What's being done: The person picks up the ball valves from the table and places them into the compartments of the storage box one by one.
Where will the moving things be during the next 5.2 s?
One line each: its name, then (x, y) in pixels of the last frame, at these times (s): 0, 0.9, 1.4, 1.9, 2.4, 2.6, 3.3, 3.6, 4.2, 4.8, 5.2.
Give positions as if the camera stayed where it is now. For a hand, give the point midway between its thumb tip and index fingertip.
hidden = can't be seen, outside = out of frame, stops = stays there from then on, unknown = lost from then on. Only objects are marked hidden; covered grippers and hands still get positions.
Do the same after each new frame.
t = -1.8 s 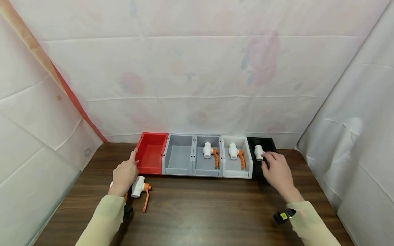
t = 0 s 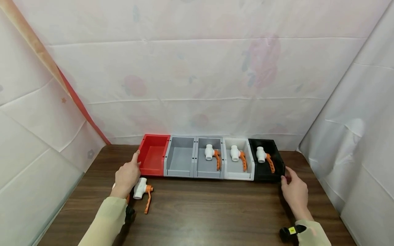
left hand: (132, 158) (132, 158) (132, 158) (132, 159) (128, 169) (138, 176) (142, 191) (142, 194) (139, 198) (141, 199) (147, 193)

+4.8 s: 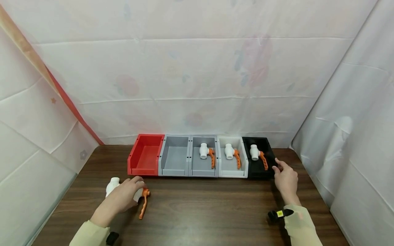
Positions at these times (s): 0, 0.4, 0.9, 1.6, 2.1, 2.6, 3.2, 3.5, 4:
white ball valve with orange handle: (140, 194) (145, 188) (151, 174) (159, 160) (166, 154) (172, 151) (178, 151) stops
left hand: (135, 199) (141, 193) (147, 179) (155, 162) (162, 155) (167, 153) (174, 153) (175, 153) (176, 155)

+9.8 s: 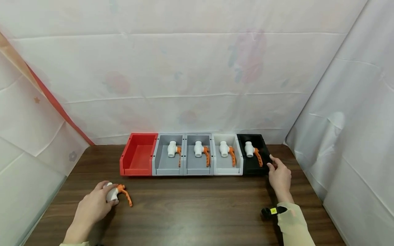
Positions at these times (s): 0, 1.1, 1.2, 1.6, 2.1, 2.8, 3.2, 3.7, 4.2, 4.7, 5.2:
white ball valve with orange handle: (115, 193) (123, 169) (123, 167) (128, 159) (131, 153) (140, 150) (143, 150) stops
left hand: (110, 196) (117, 172) (118, 170) (122, 162) (124, 155) (134, 154) (139, 153) (141, 153) (143, 148) (142, 152) (144, 149)

